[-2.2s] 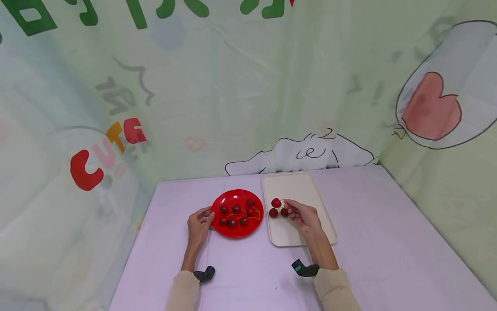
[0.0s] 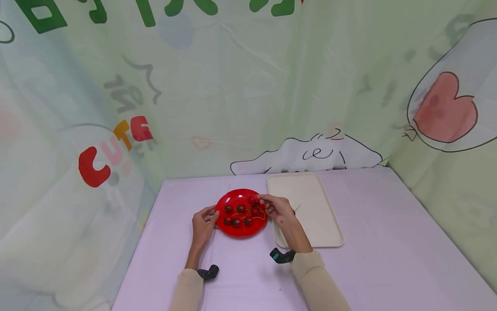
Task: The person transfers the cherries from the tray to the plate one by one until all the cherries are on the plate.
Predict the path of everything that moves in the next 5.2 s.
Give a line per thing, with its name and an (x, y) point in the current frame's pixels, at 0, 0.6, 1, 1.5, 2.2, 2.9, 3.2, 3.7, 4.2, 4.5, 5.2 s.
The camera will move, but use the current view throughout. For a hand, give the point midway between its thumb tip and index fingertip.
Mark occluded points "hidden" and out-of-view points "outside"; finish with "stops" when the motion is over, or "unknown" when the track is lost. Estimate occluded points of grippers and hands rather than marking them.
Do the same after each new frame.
right hand: (271, 195) (265, 196) (263, 197) (262, 200) (270, 200) (305, 199) (316, 199) (314, 202) (311, 205) (311, 205) (313, 209)

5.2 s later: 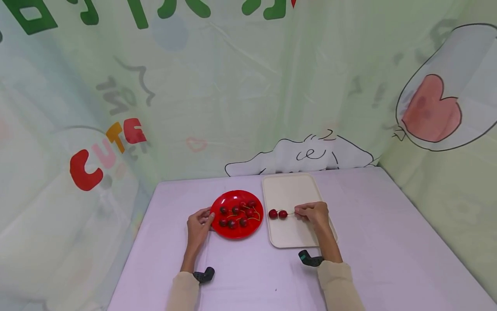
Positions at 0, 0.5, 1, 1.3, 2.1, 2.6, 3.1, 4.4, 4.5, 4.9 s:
red cherry with stem: (283, 214) (287, 213) (285, 207) (283, 206) (277, 205) (272, 204) (267, 204) (258, 203) (257, 202) (253, 204)
right hand: (307, 209) (311, 208) (309, 205) (307, 204) (301, 202) (296, 201) (291, 201) (283, 199) (282, 199) (278, 200)

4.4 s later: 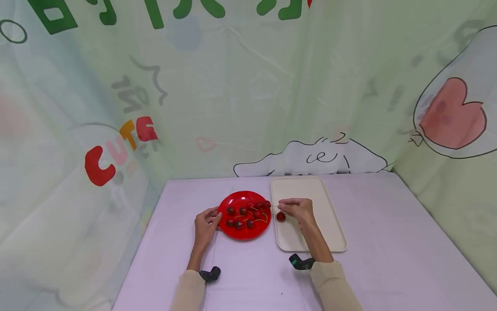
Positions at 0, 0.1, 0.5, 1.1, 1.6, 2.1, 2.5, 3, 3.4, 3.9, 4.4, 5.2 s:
red cherry with stem: (266, 205) (265, 204) (260, 205) (254, 201) (246, 202) (242, 201) (241, 200) (242, 202) stops
right hand: (292, 201) (291, 201) (287, 203) (279, 197) (272, 197) (266, 196) (264, 196) (262, 197) (261, 197) (261, 199) (261, 198) (268, 196)

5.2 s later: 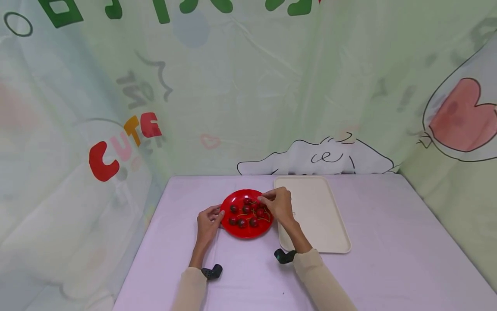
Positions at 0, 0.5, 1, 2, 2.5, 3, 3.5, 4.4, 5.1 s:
red cherry with stem: (286, 215) (286, 215) (286, 215) (285, 216) (283, 213) (287, 208) (291, 205) (292, 203) (288, 201)
right hand: (272, 195) (289, 194) (302, 199) (307, 212) (307, 212) (308, 207) (311, 205) stops

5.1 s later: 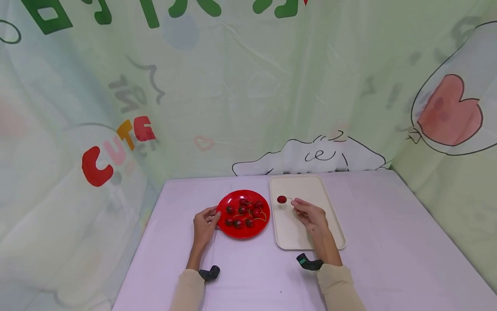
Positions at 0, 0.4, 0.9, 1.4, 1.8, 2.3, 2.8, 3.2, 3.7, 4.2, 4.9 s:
red cherry with stem: (282, 200) (279, 200) (276, 195) (271, 195) (264, 196) (256, 199) (249, 199) (245, 199) (243, 200) (240, 201) (238, 204)
right hand: (306, 200) (303, 201) (300, 196) (295, 194) (287, 194) (280, 195) (274, 194) (269, 194) (265, 194) (259, 195) (253, 197)

